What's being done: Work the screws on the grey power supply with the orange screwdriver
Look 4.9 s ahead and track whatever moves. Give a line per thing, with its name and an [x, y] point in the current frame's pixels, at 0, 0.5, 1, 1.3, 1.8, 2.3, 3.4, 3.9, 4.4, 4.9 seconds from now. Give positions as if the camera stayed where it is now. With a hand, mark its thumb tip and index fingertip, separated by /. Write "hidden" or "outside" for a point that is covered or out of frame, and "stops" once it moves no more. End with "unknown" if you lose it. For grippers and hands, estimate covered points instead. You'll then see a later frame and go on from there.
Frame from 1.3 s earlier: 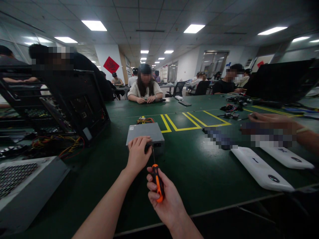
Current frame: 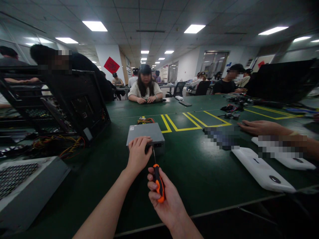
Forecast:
orange and black screwdriver: [158, 177] [156, 177] [157, 178] [157, 177] [158, 178] [174, 180] [179, 185] [171, 197] stops
left hand: [150, 147]/[152, 142] [150, 147]/[153, 142] [150, 147]/[152, 142] [150, 147]/[152, 142] [150, 147]/[152, 142] [151, 146]/[153, 141] [165, 157]/[167, 158] [162, 153]/[161, 147] [162, 155]/[163, 149] [161, 155]/[163, 150]
right hand: [157, 168]/[151, 169] [157, 169]/[151, 169] [158, 169]/[150, 169] [157, 170]/[152, 170] [158, 169]/[152, 170] [173, 174]/[169, 174] [179, 181]/[173, 182] [172, 190]/[162, 194] [172, 192]/[162, 196] [173, 192]/[163, 196]

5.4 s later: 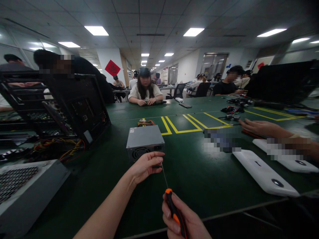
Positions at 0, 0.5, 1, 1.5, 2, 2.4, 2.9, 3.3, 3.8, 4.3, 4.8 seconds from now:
orange and black screwdriver: [172, 202] [172, 180] [171, 179] [170, 178] [170, 177] [171, 177] [171, 174] [168, 170] [171, 166] [170, 168] [170, 169]
left hand: [162, 159]/[164, 154] [161, 153]/[164, 154] [164, 157]/[166, 156] [164, 157]/[166, 156] [166, 159]/[170, 161] [168, 159]/[168, 163] [169, 159]/[169, 161] [165, 154]/[169, 158] [167, 153]/[170, 158] stops
right hand: [173, 194]/[165, 199] [173, 175]/[167, 178] [170, 173]/[168, 174] [169, 171]/[167, 173] [169, 170]/[167, 172] [168, 174]/[168, 172] [170, 192]/[169, 171] [171, 199]/[160, 196] [179, 195]/[172, 177] [176, 203]/[166, 180] [175, 205]/[166, 184]

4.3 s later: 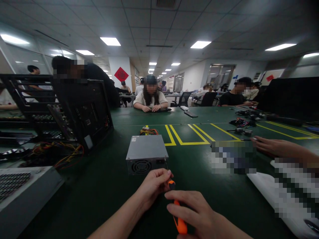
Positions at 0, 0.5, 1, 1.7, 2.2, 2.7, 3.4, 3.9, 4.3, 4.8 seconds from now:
orange and black screwdriver: [173, 192] [174, 194] [176, 194] [177, 194] [176, 197] [173, 199] stops
right hand: outside/[169, 210] outside/[168, 215] outside/[172, 215] outside/[176, 210] outside/[175, 211] outside/[170, 219] [173, 229]/[169, 216] outside/[171, 217] outside/[168, 220] outside/[168, 219]

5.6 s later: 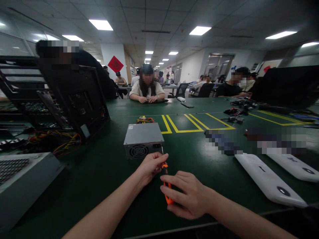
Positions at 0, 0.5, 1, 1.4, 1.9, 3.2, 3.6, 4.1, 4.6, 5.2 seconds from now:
orange and black screwdriver: [165, 174] [166, 173] [166, 173] [169, 172] [169, 173] [169, 170] [168, 170] [172, 170] stops
right hand: [169, 208]/[162, 190] [170, 211]/[162, 190] [166, 208]/[163, 191] [166, 207]/[165, 189] [167, 206]/[166, 188] [170, 207]/[166, 186] [167, 198]/[164, 186] [169, 189]/[167, 183] stops

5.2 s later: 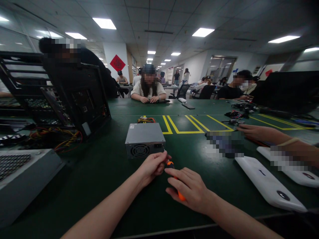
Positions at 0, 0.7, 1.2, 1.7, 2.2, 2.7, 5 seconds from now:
orange and black screwdriver: [172, 170] [176, 170] [176, 174] [172, 171] [171, 170] [171, 171] [102, 152]
grey power supply with coloured cables: [145, 139] [145, 139] [145, 139] [145, 139] [145, 139] [145, 139] [86, 136]
left hand: [170, 152]/[169, 160] [162, 153]/[165, 149] [161, 152]/[164, 148] [165, 153]/[169, 154] [169, 154]/[169, 159] [169, 154]/[170, 156] [73, 161]/[79, 151]
right hand: [169, 189]/[168, 183] [174, 183]/[172, 180] [174, 185]/[171, 182] [171, 191]/[168, 181] [171, 201]/[167, 183] [173, 203]/[166, 185] [86, 146]/[109, 132]

